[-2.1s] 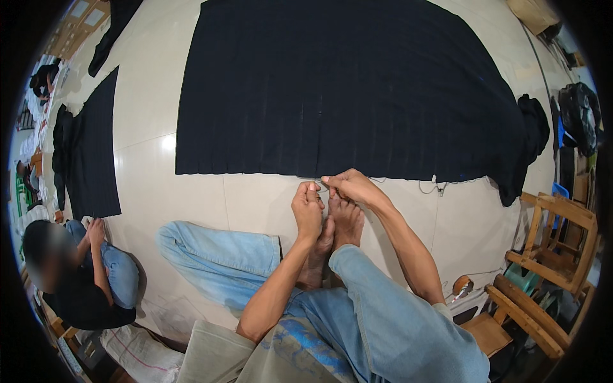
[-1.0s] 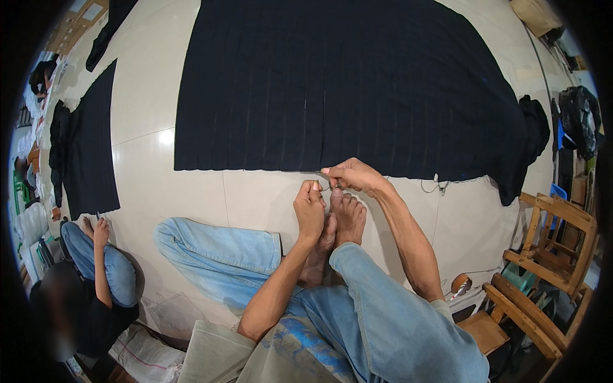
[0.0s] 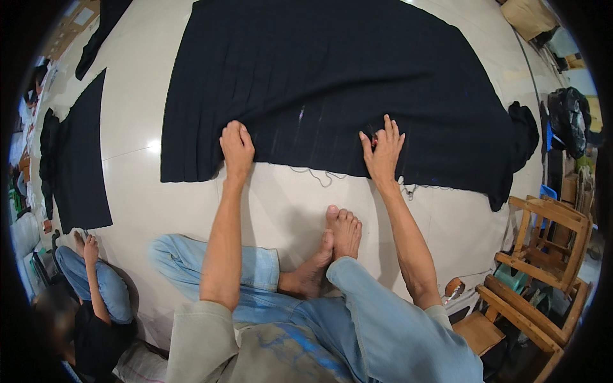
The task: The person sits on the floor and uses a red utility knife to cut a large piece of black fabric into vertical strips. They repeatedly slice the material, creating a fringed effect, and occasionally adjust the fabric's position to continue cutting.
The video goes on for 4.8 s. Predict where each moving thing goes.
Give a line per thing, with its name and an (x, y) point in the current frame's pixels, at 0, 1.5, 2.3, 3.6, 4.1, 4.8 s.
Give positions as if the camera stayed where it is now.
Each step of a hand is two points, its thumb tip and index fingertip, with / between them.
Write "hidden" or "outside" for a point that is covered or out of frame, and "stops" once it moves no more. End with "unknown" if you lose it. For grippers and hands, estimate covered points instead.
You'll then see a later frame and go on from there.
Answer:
red-handled thread snips: (374, 141) (315, 193) (306, 192) (358, 189) (359, 192) (320, 194)
bunch of loose black threads: (316, 175) (306, 194) (303, 204) (321, 198) (323, 197) (314, 208)
left hand: (243, 128)/(243, 131) (297, 195)/(305, 197) (296, 197)/(305, 201) (310, 190)/(316, 193) (318, 188)/(314, 192) (309, 201)/(312, 208)
right hand: (363, 137)/(376, 137) (316, 190)/(320, 200) (305, 189)/(311, 202) (358, 181)/(351, 188) (359, 188)/(352, 196) (318, 193)/(325, 201)

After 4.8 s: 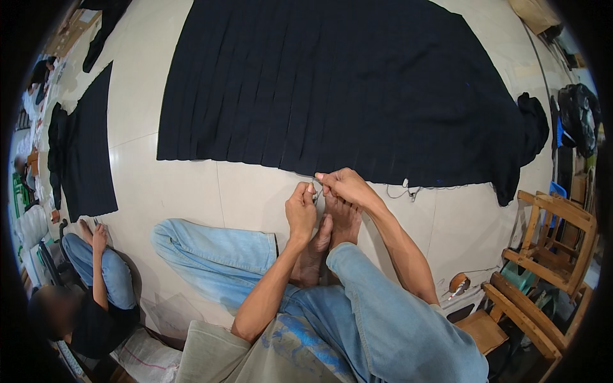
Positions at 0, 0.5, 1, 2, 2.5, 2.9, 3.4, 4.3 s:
red-handled thread snips: (321, 180) (320, 180) (321, 179) (376, 181) (370, 188) (340, 184) stops
bunch of loose black threads: (315, 194) (315, 193) (316, 193) (333, 180) (340, 182) (334, 190) stops
left hand: (309, 186)/(313, 194) (309, 186)/(313, 195) (309, 186)/(313, 194) (328, 177)/(327, 183) (335, 180)/(331, 184) (329, 188)/(330, 189) stops
right hand: (319, 179)/(326, 187) (317, 177)/(323, 185) (318, 176)/(325, 184) (377, 174)/(367, 182) (373, 181)/(364, 196) (343, 184)/(348, 196) (336, 181)/(342, 191) (343, 175)/(344, 187)

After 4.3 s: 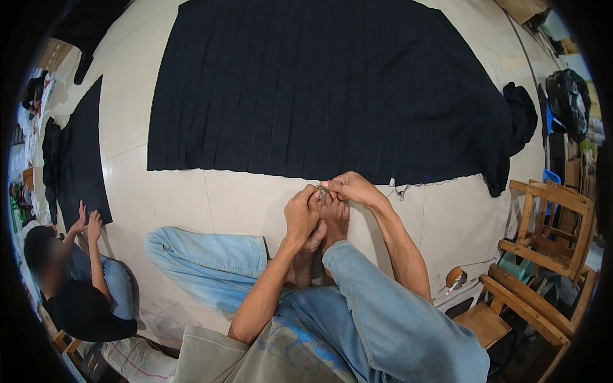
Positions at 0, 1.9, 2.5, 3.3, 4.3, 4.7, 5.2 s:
red-handled thread snips: (325, 187) (346, 189) (344, 187) (342, 187) (390, 163) (382, 155) (422, 164)
bunch of loose black threads: (320, 194) (347, 202) (347, 202) (346, 202) (180, 306) (196, 322) hidden
left hand: (316, 192)/(316, 193) (339, 203)/(340, 208) (342, 207)/(342, 210) (343, 206)/(341, 210) (189, 324)/(185, 322) (194, 334)/(195, 331) (155, 309)/(139, 304)
right hand: (328, 177)/(330, 188) (348, 186)/(344, 196) (344, 185)/(343, 193) (339, 185)/(338, 189) (384, 152)/(384, 170) (384, 141)/(383, 161) (402, 144)/(398, 150)

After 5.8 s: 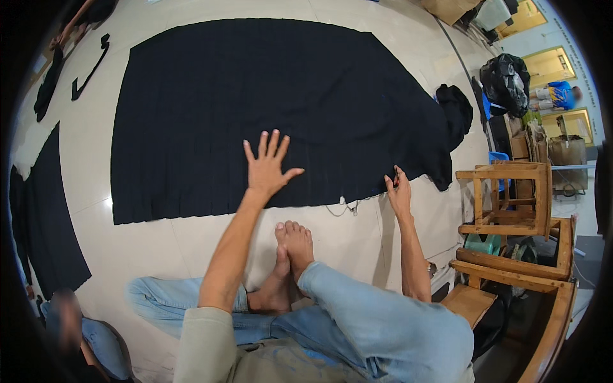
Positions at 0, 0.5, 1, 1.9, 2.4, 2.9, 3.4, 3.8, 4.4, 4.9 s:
large black fabric: (278, 110) (270, 120) (270, 118) (263, 119) stops
red-handled thread snips: (397, 178) (338, 195) (381, 194) (265, 189) (281, 195) (276, 198) (271, 197) (243, 191) (260, 186) (238, 214)
tangled black thread with white tag: (348, 207) (348, 207) (348, 207) (248, 199) (257, 209) (254, 208) (256, 215) (242, 212) (254, 211) (236, 220)
left hand: (299, 167)/(284, 135) (204, 136)/(198, 111) (243, 202)/(224, 199) (236, 192)/(241, 198) (225, 201)/(230, 206) (225, 185)/(228, 196) (223, 209)/(231, 215) (224, 206)/(229, 209) (223, 197)/(228, 203) (225, 211)/(231, 212)
right hand: (386, 176)/(395, 167) (334, 193)/(336, 185) (375, 188)/(381, 182) (254, 196)/(256, 188) (266, 198)/(265, 199) (262, 202)/(261, 200) (259, 199)/(258, 202) (236, 198)/(244, 207) (247, 197)/(249, 209) (235, 212)/(240, 221)

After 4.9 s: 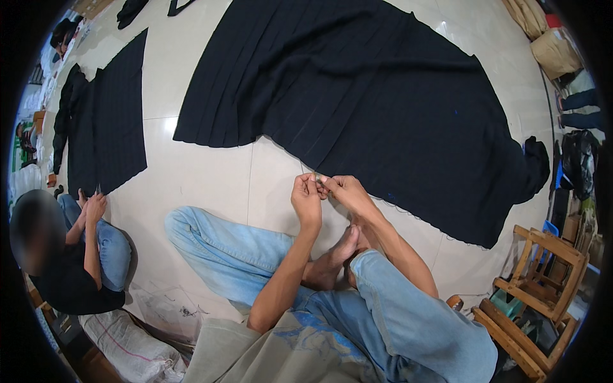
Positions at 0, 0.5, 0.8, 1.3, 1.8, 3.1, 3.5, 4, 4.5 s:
red-handled thread snips: (324, 182) (319, 182) (324, 180) (312, 168) (324, 168) (355, 182) (358, 190) (332, 185) (362, 184)
tangled black thread with white tag: (321, 187) (321, 193) (322, 193) (316, 181) (320, 184) (338, 192) (343, 194) (333, 199) (344, 197)
left hand: (311, 174)/(315, 177) (312, 177)/(317, 182) (310, 179)/(315, 183) (303, 165)/(295, 162) (304, 157)/(309, 173) (316, 168)/(316, 179) (325, 180)/(327, 180) (322, 184)/(327, 187) (330, 187)/(330, 188)
right hand: (323, 179)/(321, 189) (321, 176)/(317, 183) (323, 176)/(317, 180) (316, 161)/(310, 165) (326, 168)/(320, 177) (345, 175)/(338, 184) (352, 185)/(345, 193) (330, 181)/(329, 190) (356, 180)/(350, 187)

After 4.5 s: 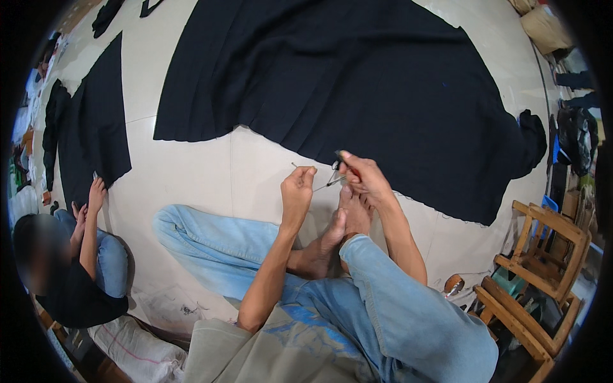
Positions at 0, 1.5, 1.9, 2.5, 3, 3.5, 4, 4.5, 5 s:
red-handled thread snips: (348, 165) (343, 170) (342, 170) (354, 171) (348, 168) (338, 168) (336, 168) (336, 169) (352, 186)
left hand: (315, 170)/(316, 171) (329, 183)/(327, 188) (329, 185)/(325, 189) (319, 174)/(319, 180) (321, 181)/(322, 184) (328, 173)/(328, 172) (331, 170)/(330, 171) (331, 171)/(330, 173) (329, 176)/(329, 177)
right hand: (341, 160)/(336, 168) (344, 167)/(340, 176) (344, 166)/(340, 176) (349, 171)/(343, 180) (338, 167)/(347, 164) (341, 165)/(349, 171) (338, 163)/(349, 172) (336, 161)/(345, 169) (349, 178)/(345, 187)

